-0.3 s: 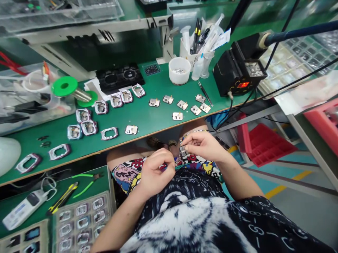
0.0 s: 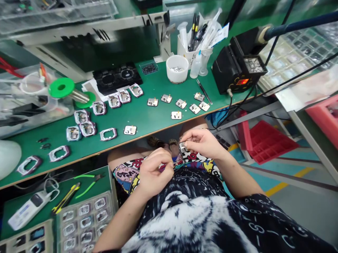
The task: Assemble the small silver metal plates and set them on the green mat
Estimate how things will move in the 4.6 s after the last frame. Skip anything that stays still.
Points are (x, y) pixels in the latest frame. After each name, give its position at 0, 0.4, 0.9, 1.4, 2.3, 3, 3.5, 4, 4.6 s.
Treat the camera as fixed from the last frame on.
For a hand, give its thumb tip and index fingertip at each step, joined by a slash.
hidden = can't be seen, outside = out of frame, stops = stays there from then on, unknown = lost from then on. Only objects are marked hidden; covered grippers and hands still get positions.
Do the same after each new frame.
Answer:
small silver metal plate: (182, 147) (182, 146) (180, 144) (180, 143) (178, 140) (172, 139) (155, 123) stops
left hand: (173, 163)/(174, 168) (172, 165)/(174, 171) (170, 168)/(172, 173) (171, 173)/(173, 177) (165, 158)/(167, 160) (163, 149)/(164, 151) (162, 144)/(164, 146) stops
right hand: (182, 145)/(182, 143) (182, 145)/(182, 143) (180, 143)/(180, 140) (180, 141)/(180, 139) (179, 137)/(178, 135) (173, 139)/(172, 135) (158, 123)/(154, 120) (162, 104)/(157, 98) (154, 102)/(152, 97)

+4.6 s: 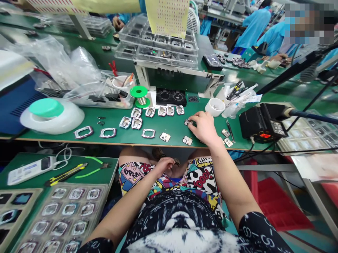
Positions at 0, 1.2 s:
right hand: (190, 124)/(189, 120) (173, 167)/(170, 167)

